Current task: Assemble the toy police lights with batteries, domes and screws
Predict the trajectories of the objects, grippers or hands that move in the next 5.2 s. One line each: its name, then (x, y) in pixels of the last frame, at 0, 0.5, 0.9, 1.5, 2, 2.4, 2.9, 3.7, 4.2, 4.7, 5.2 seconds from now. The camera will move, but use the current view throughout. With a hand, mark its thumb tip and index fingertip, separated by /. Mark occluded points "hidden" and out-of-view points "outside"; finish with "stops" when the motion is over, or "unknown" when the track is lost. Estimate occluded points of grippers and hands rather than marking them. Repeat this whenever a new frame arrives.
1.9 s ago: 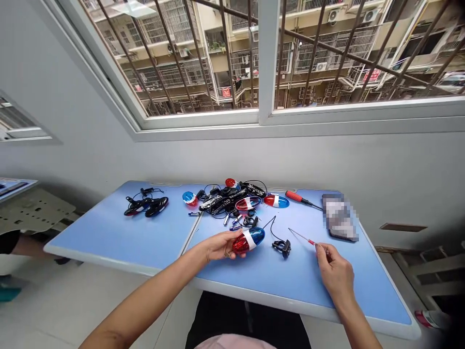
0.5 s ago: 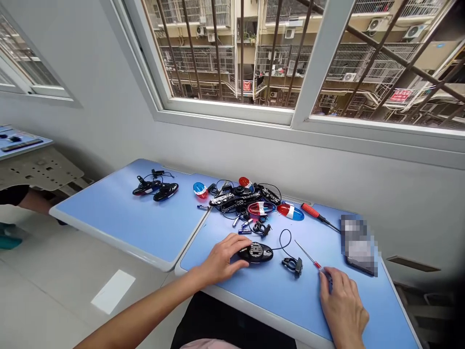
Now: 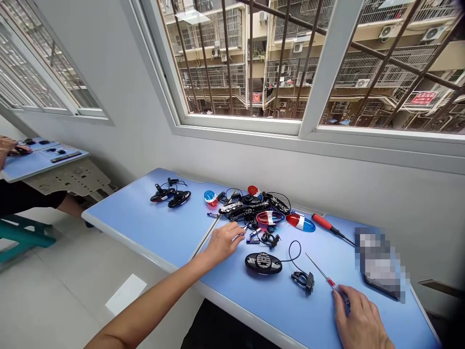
black ring mounting clamp: hidden hidden hidden hidden (253, 232) (227, 220) (231, 221) (238, 229) (239, 227) (242, 232) (248, 234)
left hand: (244, 236)/(247, 236) (259, 237)/(261, 236) (270, 241)/(273, 237) (269, 242)/(266, 239) (252, 234)/(254, 232) (222, 219)/(232, 221) (224, 219)/(235, 222) (234, 227)/(242, 230) (235, 225)/(243, 228) (240, 233)/(246, 232) (245, 236)/(253, 231)
right hand: (339, 295)/(340, 289) (338, 293)/(339, 289) (339, 293)/(339, 291) (339, 293)/(339, 291) (333, 274)/(327, 272) (297, 230)/(293, 229) (294, 233)/(289, 227) (295, 236)/(293, 231) (291, 232)/(286, 226) (297, 237)/(293, 234) (298, 237)/(295, 236)

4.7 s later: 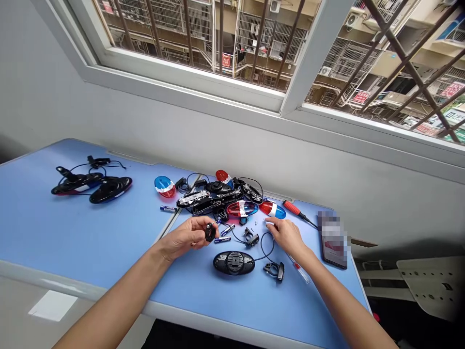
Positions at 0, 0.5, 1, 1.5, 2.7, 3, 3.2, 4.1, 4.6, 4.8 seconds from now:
black ring mounting clamp: (209, 232) (217, 233) (221, 244) (233, 250) (253, 259) (255, 264) (258, 262) hidden hidden hidden
left hand: (206, 236)/(215, 230) (214, 238)/(224, 228) (221, 254)/(227, 243) (242, 262)/(236, 252) (190, 235)/(192, 239) (228, 237)/(228, 238) (234, 240)/(235, 240) (255, 226)/(258, 231) (257, 224)/(261, 224) (242, 216)/(244, 208)
right hand: (270, 224)/(265, 220) (270, 224)/(267, 222) (267, 229)/(264, 225) (237, 252)/(235, 247) (257, 256)/(255, 251) (261, 261)/(258, 254) (265, 260)/(261, 254) (250, 277)/(245, 270) (249, 275)/(243, 269) (247, 275)/(241, 269)

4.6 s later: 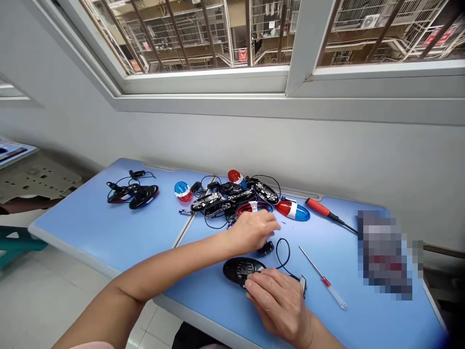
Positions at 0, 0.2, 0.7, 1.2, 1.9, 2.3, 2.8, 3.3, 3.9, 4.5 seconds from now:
red, white and blue dome cover: (254, 207) (256, 209) (244, 187) (299, 230) (294, 239) stops
left hand: (270, 228)/(275, 228) (252, 219)/(255, 211) (236, 197)/(234, 201) (287, 228)/(287, 231) (254, 212)/(254, 214) (253, 210)/(252, 214) (247, 206)/(253, 213) (253, 210)/(251, 214) (249, 209)/(253, 214) (246, 223)/(248, 217)

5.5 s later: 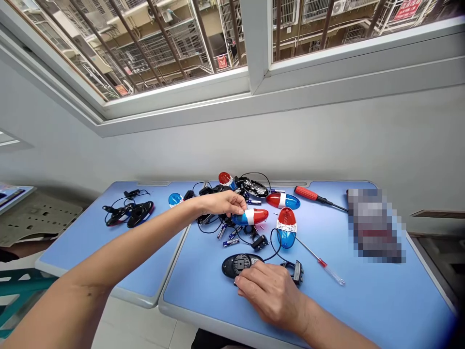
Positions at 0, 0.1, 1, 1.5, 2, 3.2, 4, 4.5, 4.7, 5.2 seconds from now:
black ring mounting clamp: hidden hidden hidden (245, 255) (242, 252) hidden hidden (246, 255) (246, 257) (244, 244)
red, white and blue dome cover: (250, 217) (252, 217) (264, 210) stops
left hand: (245, 216)/(243, 216) (247, 216)/(246, 217) (241, 215)/(246, 219) (249, 217)/(250, 221) (246, 219)/(250, 220) (215, 264)/(218, 268) (214, 259)/(226, 251) (221, 241)/(226, 233) (218, 241)/(223, 235) (232, 244)/(235, 239)
right hand: (242, 286)/(237, 286) (241, 286)/(237, 286) (240, 289)/(234, 284) (254, 257)/(245, 252) (249, 252)/(245, 249) (230, 267)/(222, 263) (244, 262)/(231, 262) (255, 249)/(244, 248) (253, 249)/(243, 249) (255, 243)/(252, 237)

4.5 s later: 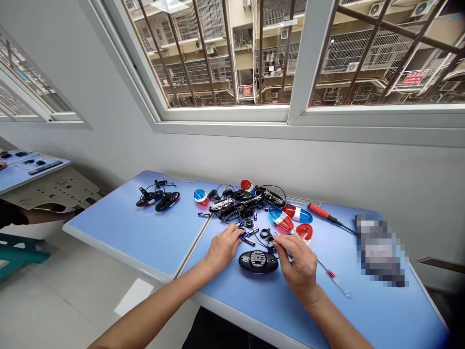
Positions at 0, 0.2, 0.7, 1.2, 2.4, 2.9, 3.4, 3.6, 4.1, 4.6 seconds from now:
black ring mounting clamp: (272, 246) (272, 248) (269, 239) (270, 235) (264, 234) (269, 235) (268, 241) (260, 241) (253, 253) (254, 253)
left hand: (238, 239)/(243, 233) (235, 239)/(240, 235) (257, 237)/(261, 234) (269, 232)/(272, 230) (267, 235)/(270, 226) (270, 241)/(272, 228) (265, 246)/(266, 234) (256, 247)/(258, 234) (251, 256)/(255, 246) (254, 255)/(256, 247)
right hand: (278, 244)/(273, 239) (277, 244)/(272, 240) (279, 239)/(277, 234) (281, 236)/(279, 235) (273, 242)/(263, 240) (276, 243)/(267, 241) (266, 256)/(263, 246) (273, 256)/(267, 244) (286, 234)/(279, 228) (282, 237)/(273, 232)

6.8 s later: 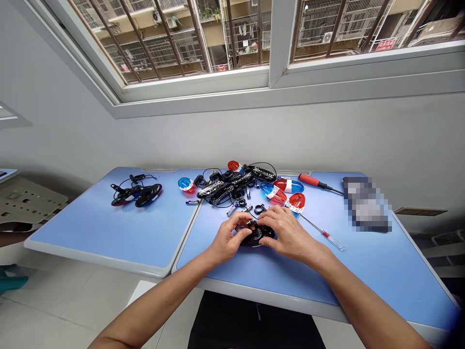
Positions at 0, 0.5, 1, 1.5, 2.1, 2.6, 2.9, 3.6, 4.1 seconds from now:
small screwdriver with clear and red handle: (325, 234) (325, 234) (325, 234) (325, 234) (325, 234) (351, 231) (286, 242) (262, 226) (264, 222)
left hand: (249, 229)/(251, 222) (248, 229)/(252, 223) (250, 230)/(255, 225) (249, 233)/(253, 229) (249, 233)/(254, 227) (249, 231)/(253, 225) (250, 231)/(254, 224) (248, 231)/(254, 222) (255, 243)/(257, 227)
right hand: (260, 240)/(256, 227) (260, 240)/(256, 227) (260, 240)/(257, 229) (261, 240)/(255, 229) (320, 232)/(317, 224) (359, 238)/(363, 235) (305, 245)/(299, 243) (266, 223)/(266, 226) (268, 213)/(268, 223)

